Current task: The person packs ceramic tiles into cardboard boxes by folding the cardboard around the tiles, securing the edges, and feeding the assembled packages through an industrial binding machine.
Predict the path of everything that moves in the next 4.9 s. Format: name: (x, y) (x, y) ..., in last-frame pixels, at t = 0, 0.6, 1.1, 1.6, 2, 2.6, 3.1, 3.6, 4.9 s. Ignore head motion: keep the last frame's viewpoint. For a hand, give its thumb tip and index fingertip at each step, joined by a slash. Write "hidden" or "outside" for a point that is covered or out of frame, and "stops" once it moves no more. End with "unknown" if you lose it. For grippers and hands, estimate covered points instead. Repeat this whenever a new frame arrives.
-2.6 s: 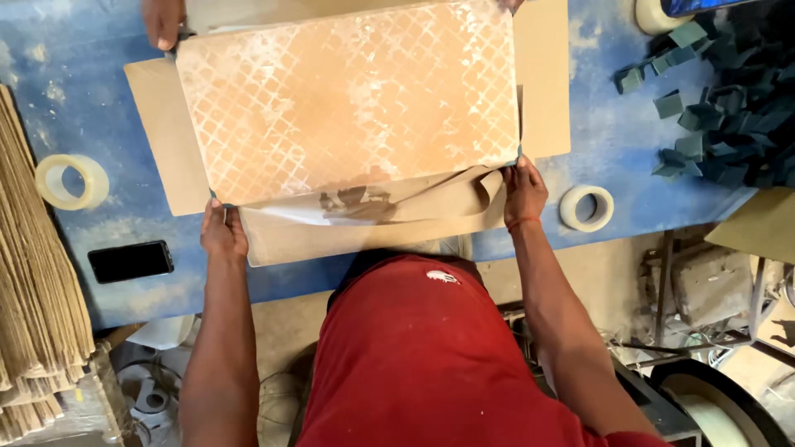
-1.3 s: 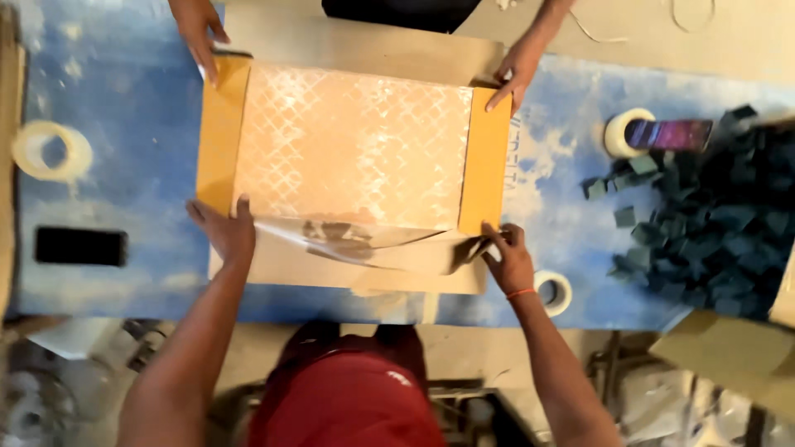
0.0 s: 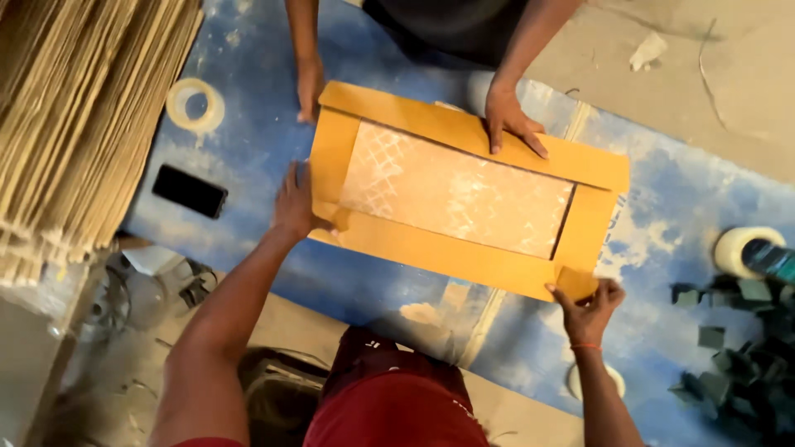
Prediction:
yellow cardboard box: (462, 192) (435, 214) (413, 277) (401, 446) outside outside outside outside outside
stack of ceramic tiles: (457, 190) (445, 216) (416, 292) outside outside outside outside outside outside
left hand: (332, 230)/(312, 168) (337, 114)/(337, 123) (506, 116)/(489, 125) (473, 368)/(457, 354) outside outside outside outside (439, 436)/(447, 407)
right hand: (551, 286)/(585, 274) (545, 298)/(566, 274) (466, 397)/(495, 382) outside outside outside outside outside outside

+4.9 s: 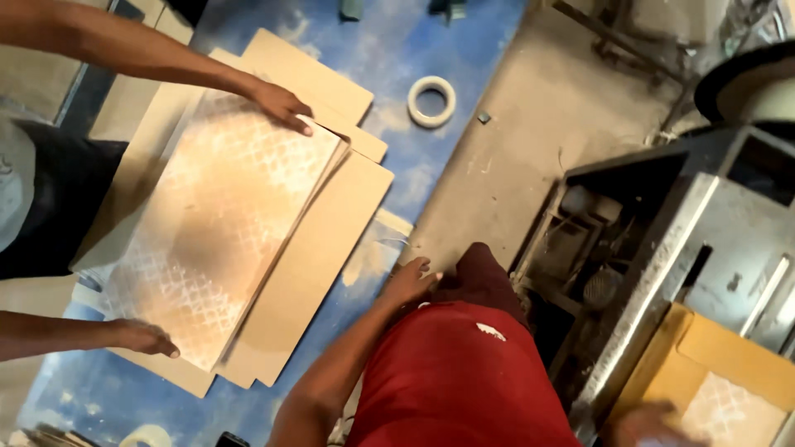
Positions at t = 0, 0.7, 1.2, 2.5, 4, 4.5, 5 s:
yellow cardboard box: (242, 217) (242, 217) (242, 217) (242, 217) (242, 217) (258, 191) (226, 203)
dark green corner protector: hidden (453, 2) (389, 113) (423, 259) (373, 111) (374, 106) hidden
dark green corner protector: hidden hidden hidden (223, 338) (241, 342) (246, 331) hidden
left hand: (441, 276)/(428, 260) (396, 190)/(382, 186) (365, 154)/(348, 140) (225, 339)/(219, 340) (242, 340)/(235, 334) (242, 335)/(251, 341) (226, 328)/(223, 328)
right hand: (645, 396)/(679, 399) (446, 13)/outside (383, 100)/(384, 94) (444, 254)/(402, 262) (373, 106)/(370, 108) (374, 104)/(386, 103) (353, 119)/(351, 107)

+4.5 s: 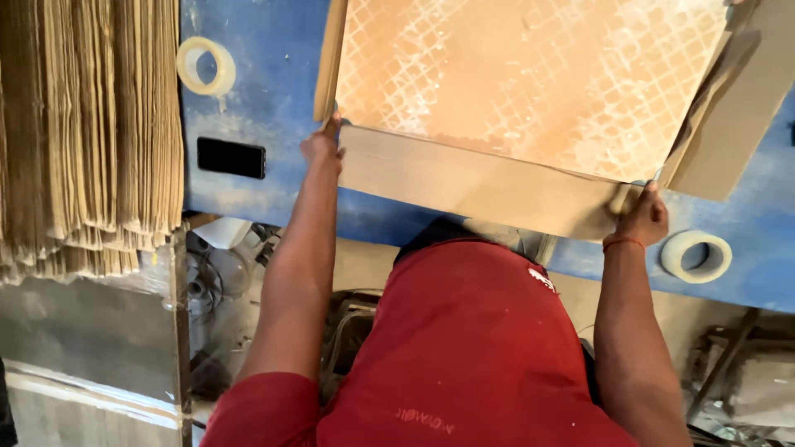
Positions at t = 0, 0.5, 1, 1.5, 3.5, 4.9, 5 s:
yellow cardboard box: (522, 93) (505, 67) (497, 87) (500, 92) (509, 387) outside outside
stack of ceramic tiles: (522, 68) (522, 68) (522, 68) (522, 68) (510, 398) outside outside
left hand: (336, 118)/(330, 125) (341, 102)/(338, 96) (368, 95)/(314, 99) (399, 94)/(334, 82) (542, 220)/(525, 212) outside outside
right hand: (654, 187)/(654, 197) (638, 179)/(652, 169) (630, 182)/(648, 147) (621, 198)/(620, 172) outside outside outside

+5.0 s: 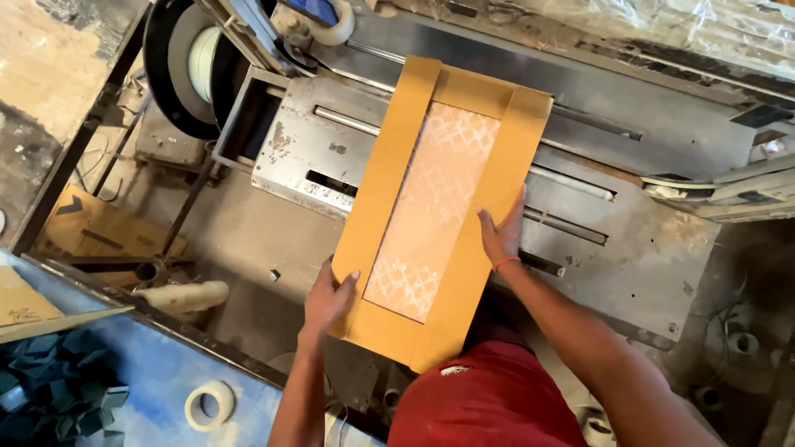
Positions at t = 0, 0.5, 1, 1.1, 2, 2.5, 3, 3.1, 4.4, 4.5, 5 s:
yellow cardboard box: (435, 214) (431, 210) (430, 213) (432, 210) (451, 140) (478, 83) (389, 154) (375, 165) hidden hidden hidden
stack of ceramic tiles: (432, 211) (428, 211) (428, 209) (430, 208) (458, 125) (487, 81) (411, 151) (399, 162) hidden hidden hidden
left hand: (356, 273)/(335, 254) (364, 249)/(340, 233) (362, 258)/(344, 238) (346, 284)/(322, 271) (368, 218)/(359, 218) (391, 233)/(379, 240) (349, 376)/(348, 375) (339, 388)/(341, 382) outside outside outside
right hand: (480, 209)/(524, 186) (477, 205)/(516, 184) (476, 206)/(515, 181) (475, 216)/(515, 192) (500, 160)/(538, 138) (496, 189)/(537, 174) unknown

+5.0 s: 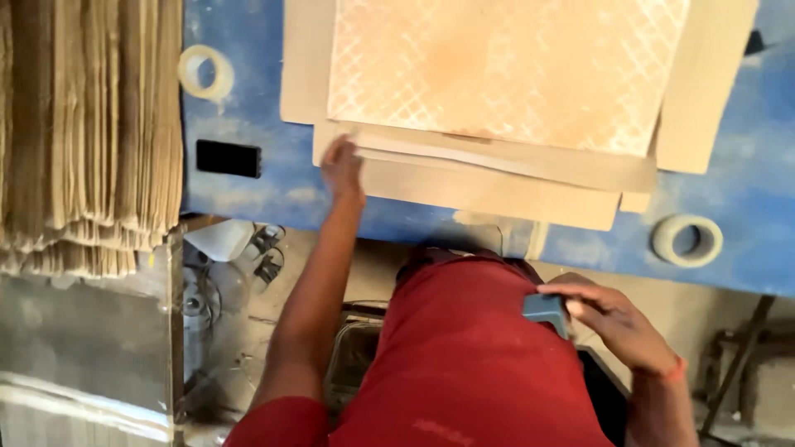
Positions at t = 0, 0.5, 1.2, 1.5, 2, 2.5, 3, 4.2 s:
yellow cardboard box: (503, 87) (503, 87) (503, 87) (503, 87) (503, 87) (503, 87) (508, 94) (507, 104)
dark green corner protector: (547, 312) (610, 253) (640, 187) (636, 188) (634, 187) (642, 183) (637, 181) hidden
dark green corner protector: (349, 144) (333, 125) (335, 132) (337, 134) (331, 142) (334, 136) (333, 133) hidden
left hand: (355, 142)/(352, 135) (330, 114)/(329, 113) (336, 125)/(332, 128) (337, 129)/(333, 130) (329, 142)/(327, 139) (331, 137)/(330, 133) (333, 135)/(321, 147) (409, 127)/(351, 120)
right hand: (561, 304)/(542, 286) (633, 256)/(620, 249) (653, 187)/(634, 189) (645, 186)/(640, 190) (637, 195)/(636, 185) (656, 190)/(647, 185) (649, 185)/(683, 201) (621, 219)/(620, 188)

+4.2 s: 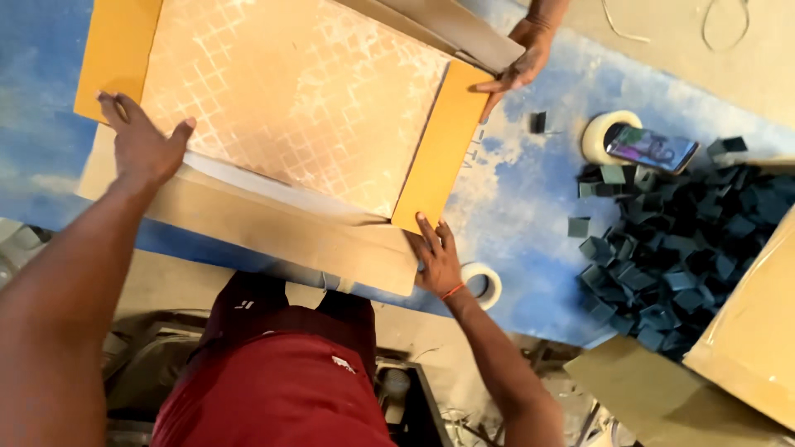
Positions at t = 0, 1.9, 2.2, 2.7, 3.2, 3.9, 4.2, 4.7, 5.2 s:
yellow cardboard box: (286, 124) (298, 374) outside outside outside outside outside outside outside
stack of ceramic tiles: (296, 99) (295, 391) outside outside outside outside outside outside outside
left hand: (191, 122)/(109, 95) (358, 226)/(352, 220) (361, 361)/(356, 345) outside outside outside (354, 442)/(361, 429) outside outside
right hand: (407, 260)/(408, 230) outside outside outside outside outside outside outside outside

